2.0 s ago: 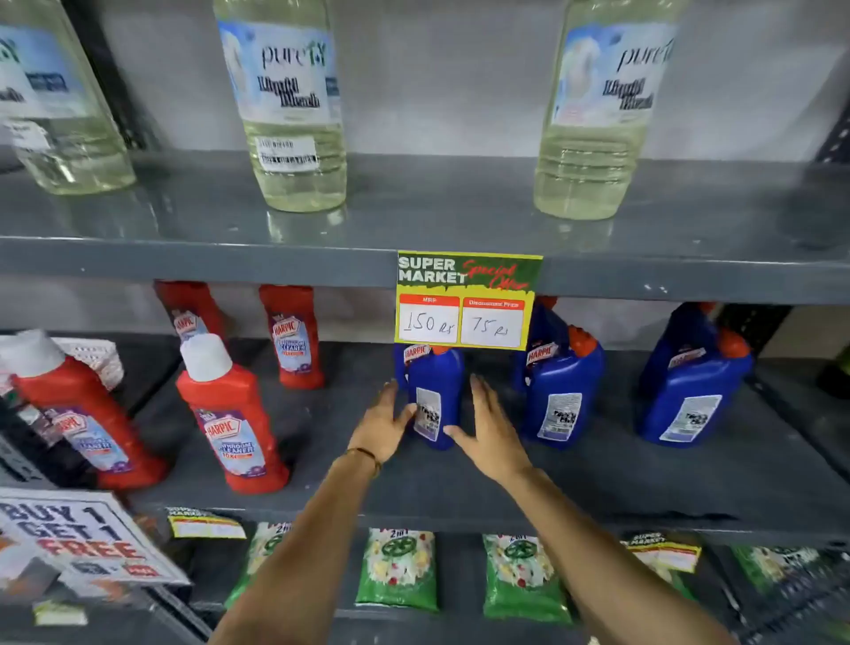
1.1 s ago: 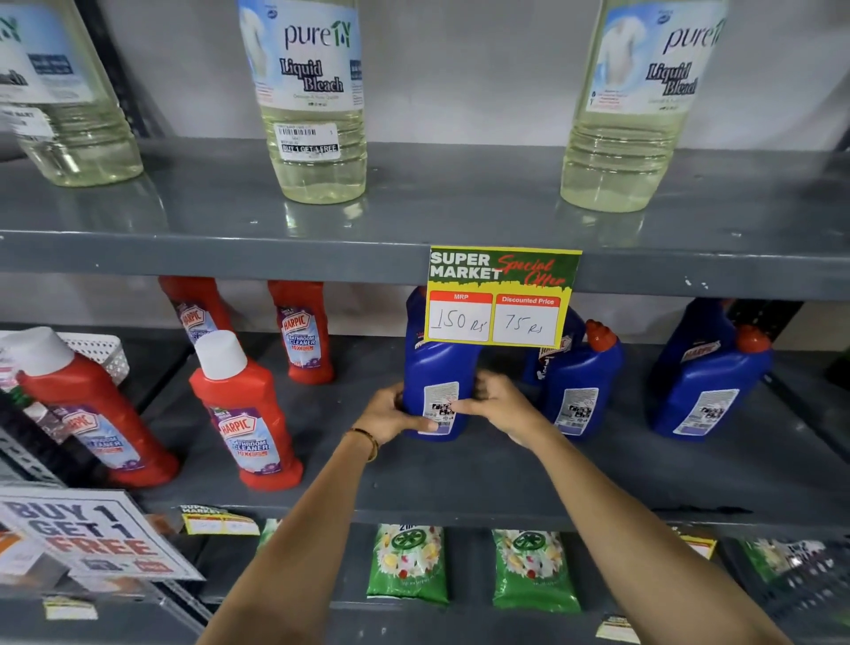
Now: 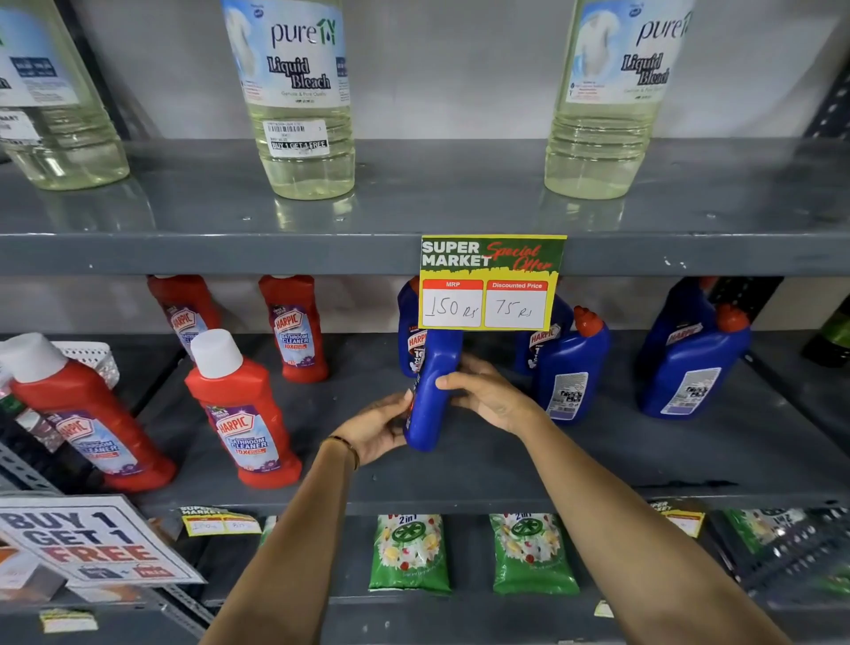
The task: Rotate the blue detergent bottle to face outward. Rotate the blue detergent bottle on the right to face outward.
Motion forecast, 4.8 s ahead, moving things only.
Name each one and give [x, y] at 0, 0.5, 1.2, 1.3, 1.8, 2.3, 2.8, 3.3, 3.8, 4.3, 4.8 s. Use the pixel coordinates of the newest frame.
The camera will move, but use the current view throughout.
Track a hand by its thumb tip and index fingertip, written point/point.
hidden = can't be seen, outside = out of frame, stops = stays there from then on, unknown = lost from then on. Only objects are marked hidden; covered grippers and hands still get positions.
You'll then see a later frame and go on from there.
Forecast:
blue Harpic bottle with red cap: [570, 370] [570, 370] [570, 370] [570, 370] [570, 370] [575, 362] [603, 358] [599, 358] [576, 371] [570, 374] [568, 375]
left hand: [412, 394]/[426, 396] [420, 416]/[406, 400] [431, 427]/[408, 427] [435, 432]/[415, 440] [538, 418]/[510, 402] [570, 409]/[543, 384] [591, 395]/[566, 383] [577, 394]/[581, 391] [568, 416]/[541, 395] [563, 421]/[527, 407] [605, 435]/[578, 427]
right hand: [432, 384]/[428, 360] [437, 379]/[437, 349] [451, 399]/[462, 362] [475, 398]/[491, 372] [576, 398]/[599, 382] [581, 384]/[574, 363] [575, 369]/[575, 344] [591, 365]/[579, 350] [590, 389]/[581, 358] [598, 395]/[596, 368] [690, 404]/[700, 398]

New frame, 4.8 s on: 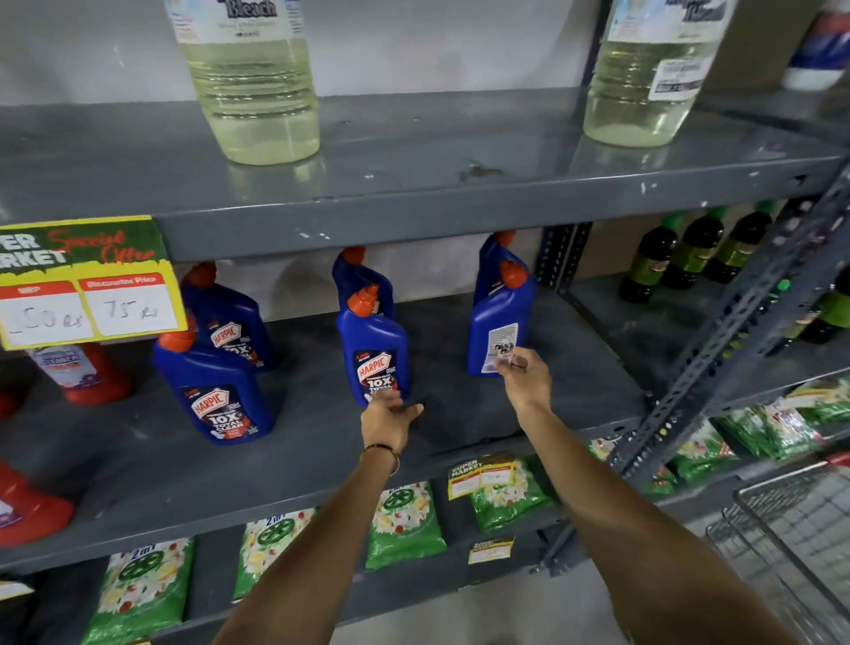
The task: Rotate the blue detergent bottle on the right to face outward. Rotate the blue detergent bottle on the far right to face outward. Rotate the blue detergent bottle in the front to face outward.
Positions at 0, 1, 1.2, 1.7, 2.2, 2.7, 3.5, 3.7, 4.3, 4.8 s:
blue Harpic bottle with red cap: [501, 326] [512, 314] [523, 313] [532, 318] [526, 317] [527, 321] [527, 328] [534, 340] [553, 363] [554, 366]
left hand: [420, 405]/[401, 401] [520, 350]/[494, 342] [538, 353]/[505, 344] [518, 339]/[527, 352] [530, 362]/[500, 350] [529, 365]/[500, 350] [526, 378]/[503, 361] [532, 389]/[509, 373] [548, 416]/[519, 398] [547, 419]/[520, 402]
right hand: [496, 361]/[510, 353] [510, 322]/[506, 303] [506, 325]/[511, 305] [531, 318]/[521, 307] [546, 322]/[540, 296] [549, 345]/[539, 319] [536, 375]/[535, 357] [544, 386]/[541, 368] [561, 412]/[558, 391] [564, 416]/[559, 396]

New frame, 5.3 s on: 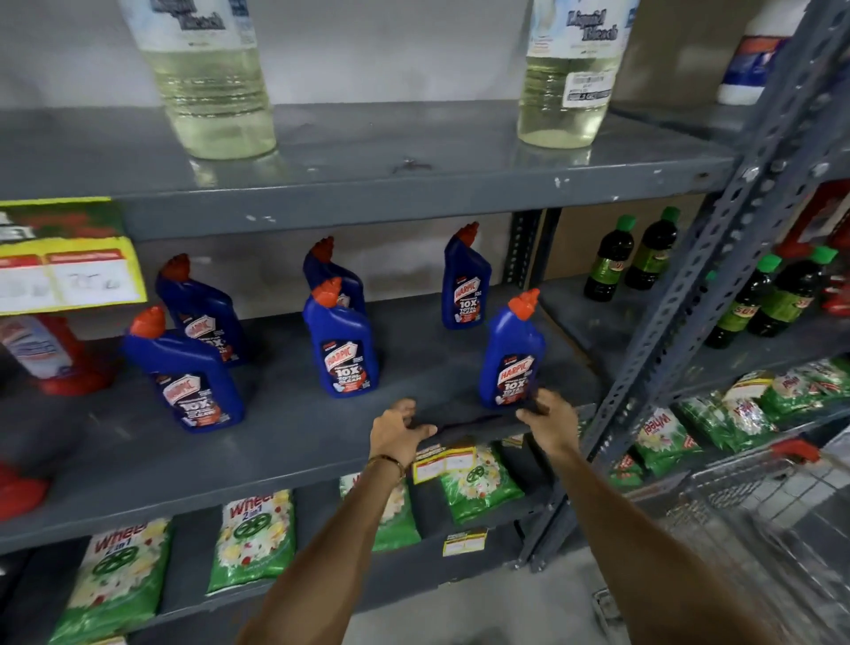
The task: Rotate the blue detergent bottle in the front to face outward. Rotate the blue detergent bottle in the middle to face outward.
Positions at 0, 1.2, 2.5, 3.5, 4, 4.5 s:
blue Harpic bottle with red cap: [341, 343] [344, 344] [353, 385] stops
left hand: [436, 430]/[414, 405] [339, 386]/[330, 376] [340, 432]/[324, 411] [173, 459]/[165, 448] [182, 413]/[167, 399] [179, 434]/[177, 420]
right hand: [517, 415]/[526, 402] [365, 369]/[368, 360] [376, 416]/[386, 406] [301, 461]/[315, 450] [210, 405]/[241, 386] [209, 421]/[226, 404]

